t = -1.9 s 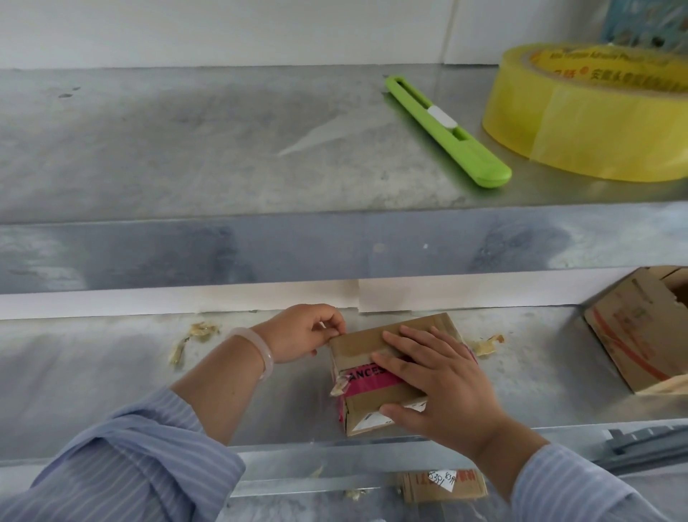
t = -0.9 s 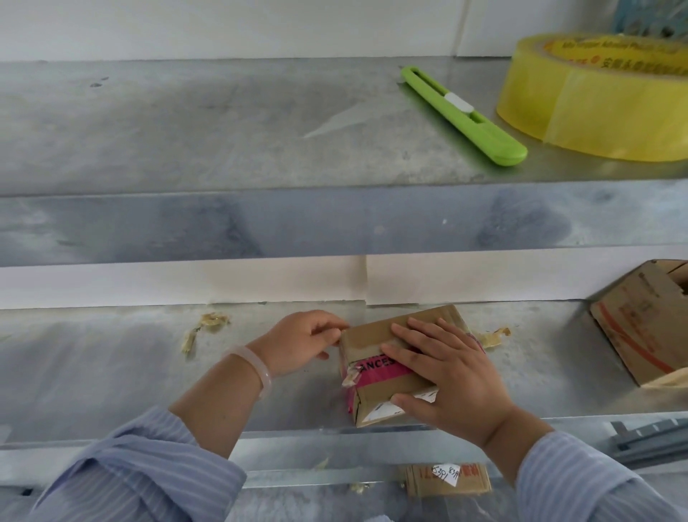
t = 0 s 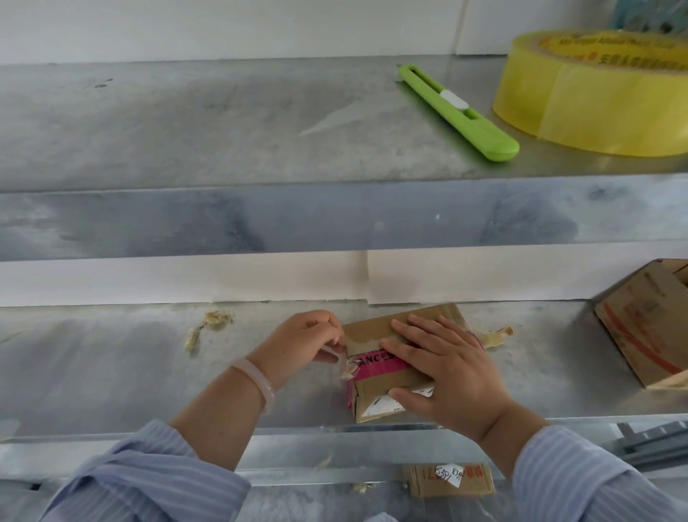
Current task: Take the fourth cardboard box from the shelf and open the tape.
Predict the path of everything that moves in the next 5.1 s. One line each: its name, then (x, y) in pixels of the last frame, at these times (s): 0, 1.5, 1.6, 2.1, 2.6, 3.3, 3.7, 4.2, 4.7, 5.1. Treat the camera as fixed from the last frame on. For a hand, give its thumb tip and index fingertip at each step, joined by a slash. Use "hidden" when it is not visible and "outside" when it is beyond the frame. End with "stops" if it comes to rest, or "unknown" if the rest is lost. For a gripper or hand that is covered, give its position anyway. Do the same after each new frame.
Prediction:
small cardboard box with pink tape: (410, 362) (387, 356) (391, 352) (394, 354) (397, 363) (396, 352) stops
left hand: (333, 331)/(341, 343) (404, 330)/(410, 292) (419, 343)/(413, 296) (423, 351)/(404, 312) (422, 358)/(413, 323) (420, 335)/(403, 306) (423, 326)/(398, 300) stops
right hand: (389, 388)/(384, 340) (406, 346)/(404, 305) (448, 326)/(446, 298) (455, 349)/(446, 344) (443, 320)/(438, 331) (451, 348)/(440, 318) (461, 351)/(461, 352) (462, 352)/(469, 362) (461, 346)/(464, 355) (467, 341)/(467, 350)

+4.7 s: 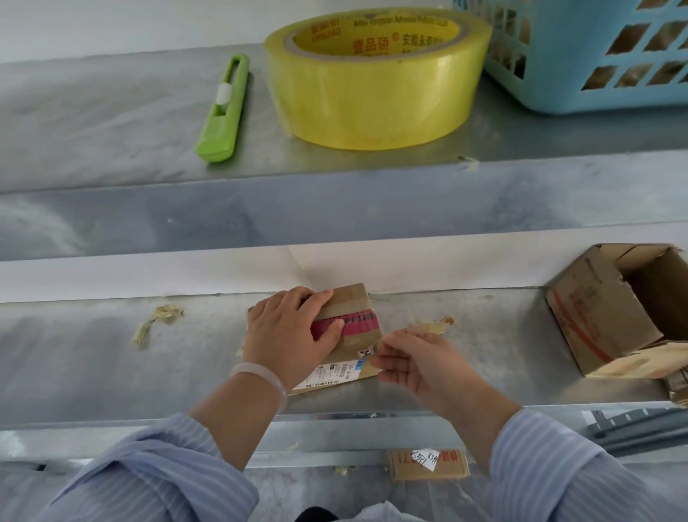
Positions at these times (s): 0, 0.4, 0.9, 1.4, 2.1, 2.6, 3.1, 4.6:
small cardboard box with pink tape: (314, 338) (314, 341) (312, 343) (313, 343) (311, 344) (309, 356) (306, 357) (324, 348)
left hand: (337, 320)/(327, 294) (337, 322)/(328, 295) (336, 326)/(329, 298) (335, 328)/(331, 300) (335, 330)/(332, 302) (328, 350)/(335, 316) (329, 354)/(335, 318) (310, 306)/(323, 284)
right hand: (380, 338)/(377, 347) (387, 333)/(384, 342) (367, 333)/(387, 319) (364, 328)/(371, 325) (375, 337)/(366, 345) (373, 322)/(363, 320) (354, 325)/(353, 318) (342, 346)/(339, 300)

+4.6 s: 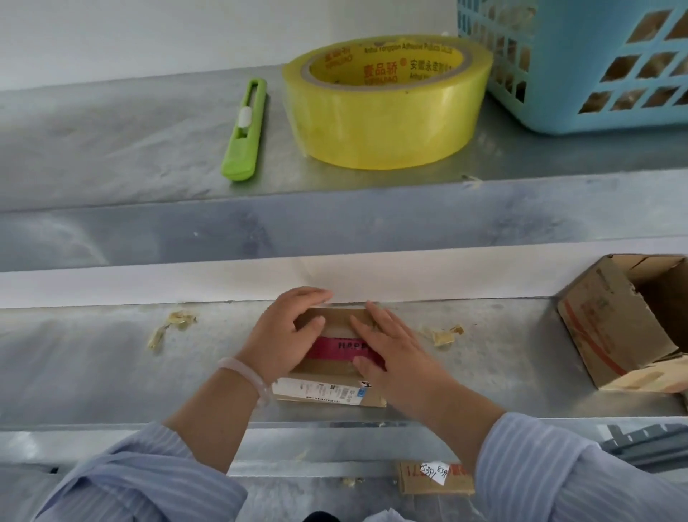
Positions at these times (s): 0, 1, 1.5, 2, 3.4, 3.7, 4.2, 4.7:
small cardboard box with pink tape: (333, 355) (324, 360) (323, 358) (317, 357) (321, 359) (315, 359) stops
left hand: (320, 314)/(333, 292) (249, 360)/(248, 363) (242, 326)/(247, 326) (258, 336)/(257, 338) (243, 327)/(248, 330) (226, 324)/(233, 324) (279, 347)/(285, 348) (253, 361)/(264, 325)
right hand: (351, 354)/(348, 308) (296, 388)/(292, 346) (297, 388)/(294, 347) (282, 350)/(285, 342) (292, 351)/(288, 343) (292, 352)/(287, 344) (305, 343)/(301, 328) (283, 350)/(289, 334)

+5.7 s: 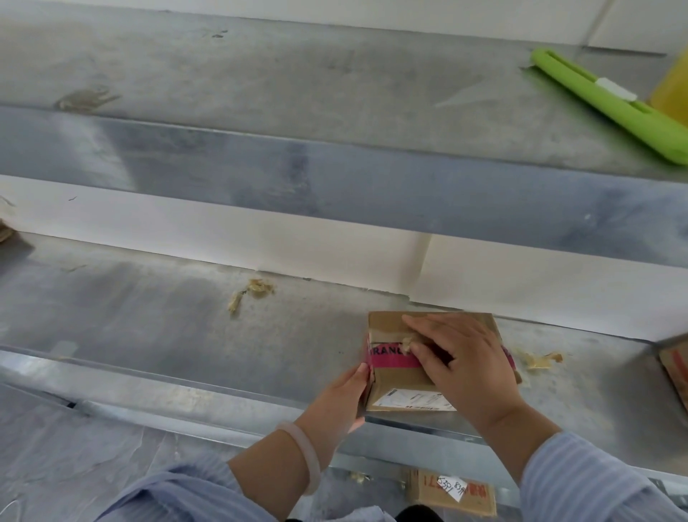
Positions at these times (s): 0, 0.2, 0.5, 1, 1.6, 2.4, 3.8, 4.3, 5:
small cardboard box with pink tape: (439, 362) (438, 361) (403, 339) (400, 333) (400, 339) (403, 348) (416, 350) (441, 344) (487, 350)
left hand: (369, 365)/(385, 372) (370, 362)/(386, 372) (368, 334)/(364, 311) (372, 331)/(360, 302) (337, 319)/(354, 306) (391, 344)/(396, 314) (476, 345)/(444, 326) (483, 322)/(476, 332) (462, 322)/(461, 319)
right hand: (413, 343)/(407, 322) (419, 342)/(400, 329) (424, 320)/(413, 306) (438, 317)/(425, 306) (398, 337)/(388, 307) (477, 347)/(471, 319) (460, 328)/(467, 331) (470, 403)/(489, 308) (488, 386)/(477, 294)

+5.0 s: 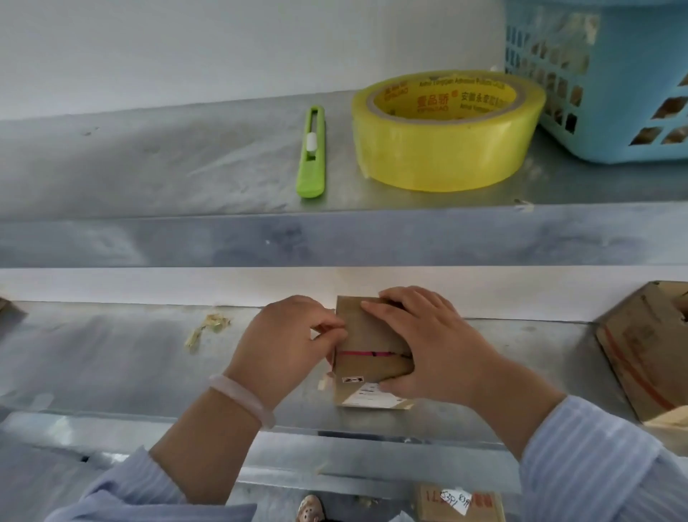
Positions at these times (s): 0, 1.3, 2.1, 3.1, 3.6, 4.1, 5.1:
small cardboard box with pink tape: (374, 352) (374, 354) (378, 345) (355, 358) (361, 356) (358, 353) (355, 353)
left hand: (346, 329)/(347, 327) (336, 296)/(341, 307) (314, 303)/(333, 311) (362, 340)/(377, 336) (393, 336)/(394, 351) (411, 357)/(410, 351) (415, 364)/(402, 360)
right hand: (379, 385)/(368, 302) (369, 383)/(375, 279) (376, 379)/(403, 308) (388, 427)/(421, 346) (419, 358)/(415, 343) (404, 371)/(409, 355) (393, 375)/(406, 360)

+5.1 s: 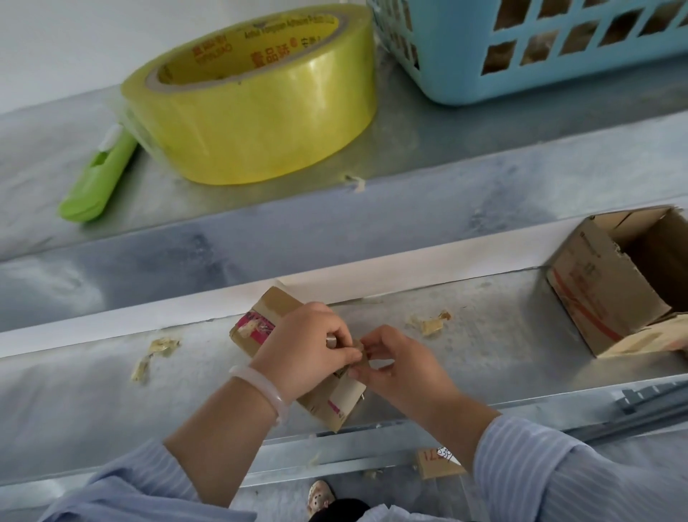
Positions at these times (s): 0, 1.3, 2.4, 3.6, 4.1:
small cardboard box with pink tape: (301, 355) (307, 354) (301, 359) (310, 358) (318, 357)
left hand: (365, 352)/(351, 351) (364, 323)/(359, 327) (353, 312)/(338, 333) (267, 339)/(263, 340) (253, 323)/(257, 334)
right hand: (347, 368)/(359, 349) (327, 401)/(359, 318) (320, 415)/(347, 321) (303, 394)/(306, 310) (300, 403)/(316, 312)

